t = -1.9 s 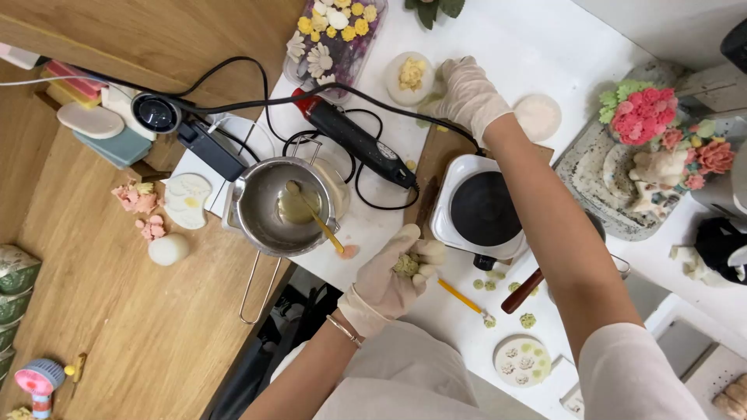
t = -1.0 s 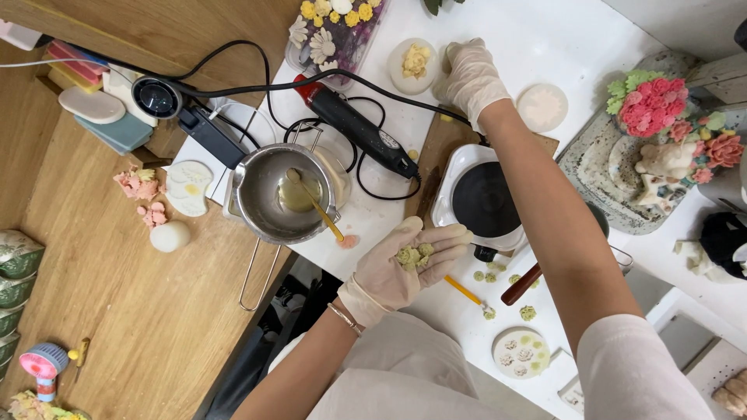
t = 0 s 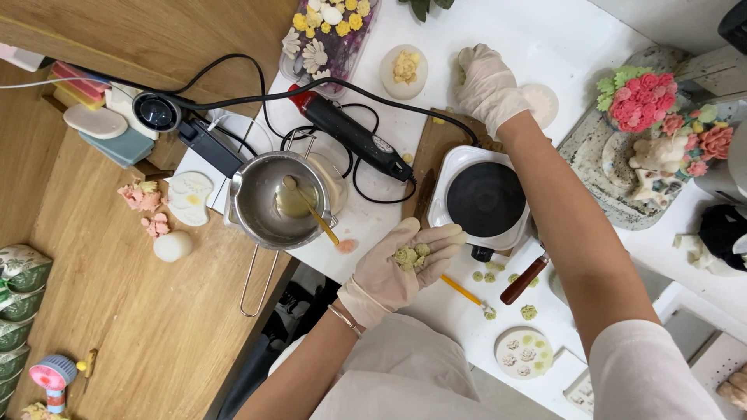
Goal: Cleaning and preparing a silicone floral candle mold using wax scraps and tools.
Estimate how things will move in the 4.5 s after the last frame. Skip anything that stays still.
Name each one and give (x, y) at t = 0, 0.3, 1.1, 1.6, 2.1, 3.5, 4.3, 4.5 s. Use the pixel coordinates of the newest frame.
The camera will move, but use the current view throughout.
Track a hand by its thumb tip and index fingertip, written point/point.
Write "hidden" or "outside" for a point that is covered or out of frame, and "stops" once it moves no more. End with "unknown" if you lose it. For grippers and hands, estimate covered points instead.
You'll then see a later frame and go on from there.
bunch of green wax pieces: (411, 257) (412, 250) (407, 257) (400, 280) (402, 317) hidden hidden (224, 244)
left hand: (410, 225)/(447, 229) (411, 217)/(450, 223) (410, 215)/(448, 230) (404, 247)/(430, 247) (419, 296)/(435, 317) (191, 233)/(202, 246) (222, 256)/(194, 238) (132, 306)/(123, 297)
right hand: (463, 75)/(469, 72) (470, 84)/(477, 83) (442, 114)/(445, 99) (470, 122)/(479, 132) (551, 386)/(552, 388) (328, 310)/(333, 298) (528, 353)/(537, 350) (518, 335)/(535, 329)

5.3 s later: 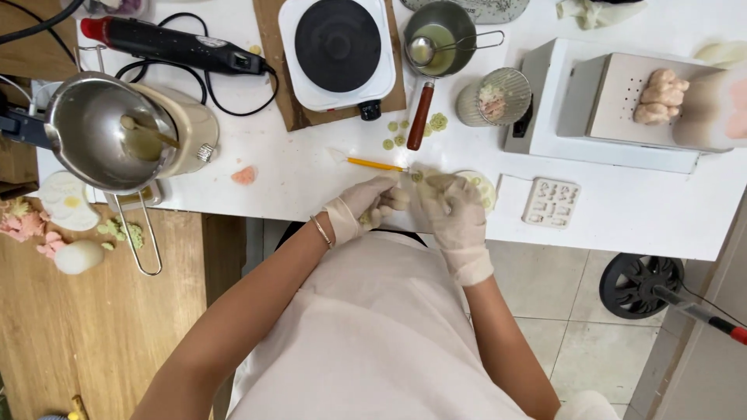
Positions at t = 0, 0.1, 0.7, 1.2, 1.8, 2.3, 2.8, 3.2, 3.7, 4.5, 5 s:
bunch of small green wax flowers: (409, 131) (409, 131) (379, 210) (376, 202) (388, 202) (393, 200) (398, 199) (399, 198) (359, 210) (376, 199) (381, 197)
left hand: (391, 176)/(401, 191) (391, 184)/(400, 201) (396, 182)/(411, 191) (376, 168)/(408, 185) (388, 165)/(419, 183) (408, 174)/(418, 181) (404, 174)/(429, 186) (404, 170)/(421, 175) (368, 184)/(389, 198) (385, 173)/(404, 184) (389, 172)/(408, 182)
right hand: (424, 191)/(435, 185) (413, 184)/(437, 167) (405, 199)/(416, 183) (419, 147)/(419, 130) (434, 148)/(436, 138) (402, 204)/(405, 198) (440, 155)/(449, 143) (398, 211)/(399, 193) (377, 148)/(410, 120) (413, 161)/(421, 142) (419, 158)/(425, 145)

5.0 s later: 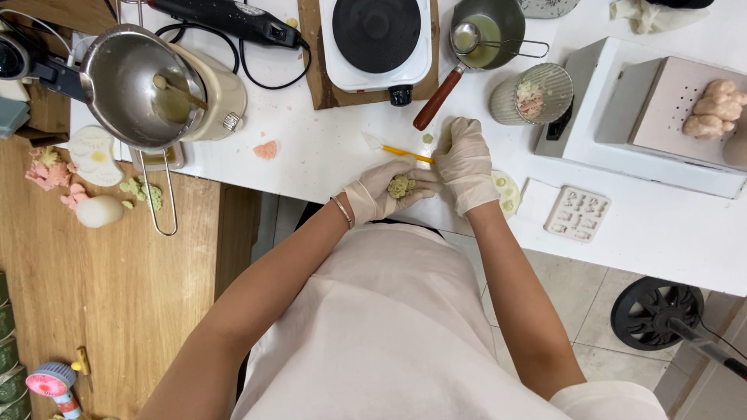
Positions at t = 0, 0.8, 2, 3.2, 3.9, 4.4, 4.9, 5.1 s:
bunch of small green wax flowers: (399, 187) hidden (384, 189) (362, 193) (140, 210) hidden hidden hidden
left hand: (412, 160)/(429, 173) (419, 149)/(430, 162) (396, 160)/(414, 170) (376, 165)/(397, 177) (133, 202)/(149, 207) (124, 192)/(107, 188) (80, 198)/(54, 184) (40, 219)/(29, 199)
right hand: (444, 150)/(451, 137) (399, 190)/(400, 185) (410, 144)/(413, 135) (403, 158)/(410, 158) (275, 193)/(283, 195) (239, 199)/(244, 191) (270, 212)/(275, 209) (271, 208)/(277, 200)

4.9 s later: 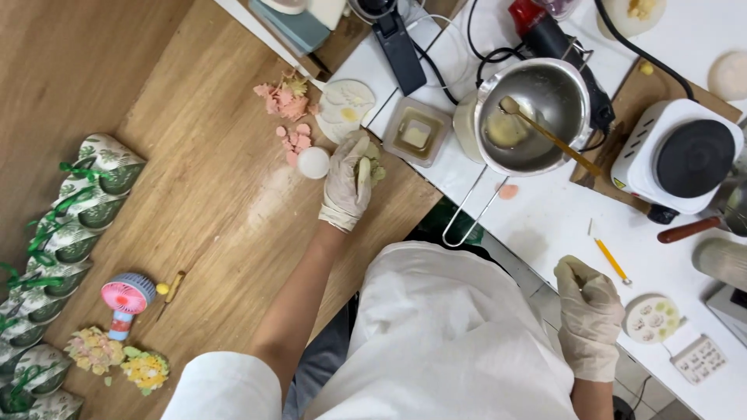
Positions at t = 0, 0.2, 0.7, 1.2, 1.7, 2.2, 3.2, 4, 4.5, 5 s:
round white silicone flower mold: (651, 318) (651, 318) (651, 318) (648, 315) (645, 320) (734, 288) (582, 197) (589, 210) (580, 225) (577, 208)
pale green wax rose: hidden hidden hidden hidden hidden outside (616, 197) (625, 205) (620, 219) (598, 196)
left hand: (366, 161)/(363, 140) (344, 170)/(336, 143) (565, 306)/(581, 273) (696, 324)/(698, 300) (715, 337)/(690, 327) (725, 312)/(713, 288) (569, 217)/(574, 187) (577, 227)/(592, 197) (584, 246)/(587, 225) (571, 211)/(562, 202)
right hand: (558, 272)/(562, 270) (565, 270)/(572, 265) (667, 296)/(673, 291) (681, 352)/(677, 346) (702, 355)/(691, 349) outside (607, 228)/(656, 163) (610, 234)/(644, 171) (608, 254)/(627, 188) (600, 232)/(629, 166)

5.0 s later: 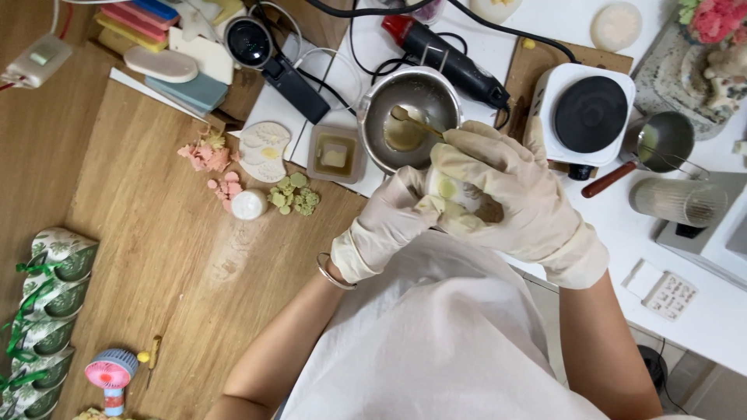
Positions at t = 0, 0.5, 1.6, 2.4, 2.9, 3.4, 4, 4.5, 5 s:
round white silicone flower mold: (462, 194) (485, 186) (485, 144) (474, 139) (334, 164) (158, 271) (182, 285) (207, 268) (220, 260)
pale green wax rose: (446, 187) (468, 185) (485, 169) (492, 176) (480, 212) (264, 283) (312, 227) (324, 208) hidden
left hand: (439, 202)/(433, 195) (443, 175)/(443, 168) (469, 191)/(456, 175) (465, 176)/(451, 168) (287, 192)/(286, 193) (135, 312)/(138, 306) (157, 321)/(162, 315) (183, 305)/(186, 299) (194, 295)/(197, 289)
right hand: (446, 220)/(441, 160) (469, 221)/(475, 152) (476, 195)/(498, 183) (515, 181)/(503, 169) (503, 210)/(462, 207) (274, 272)/(265, 288) (313, 222)/(316, 223) (328, 220)/(323, 205) (322, 249)/(310, 208)

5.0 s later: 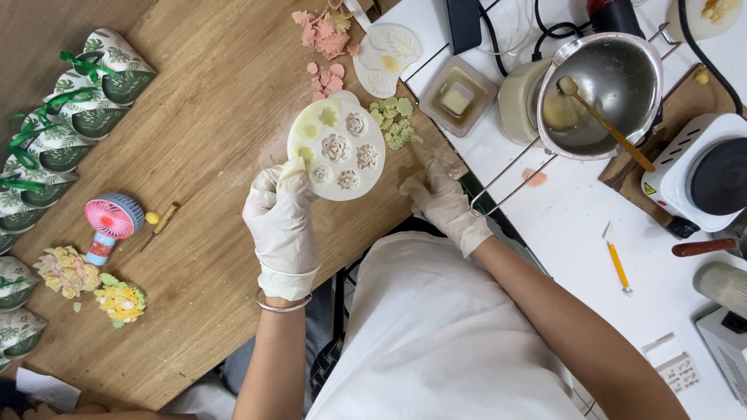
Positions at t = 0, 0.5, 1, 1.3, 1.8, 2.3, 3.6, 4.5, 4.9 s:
round white silicone flower mold: (336, 148) (388, 106) (658, 113) (683, 117) (647, 133) (590, 131) (380, 127) (303, 154) (330, 153)
left hand: (295, 172)/(298, 168) (341, 127)/(343, 125) (622, 135)/(624, 106) (651, 125)/(645, 121) (625, 147)/(612, 131) (563, 146)/(551, 127) (329, 152)/(328, 141) (260, 183)/(258, 172) (284, 179)/(283, 171)
right hand: (410, 190)/(418, 142) (718, 254)/(707, 259) (737, 246)/(720, 245) outside outside/(744, 242) (702, 238)/(685, 229) (614, 237)/(595, 225) (413, 150)/(411, 159) (423, 143)/(425, 143)

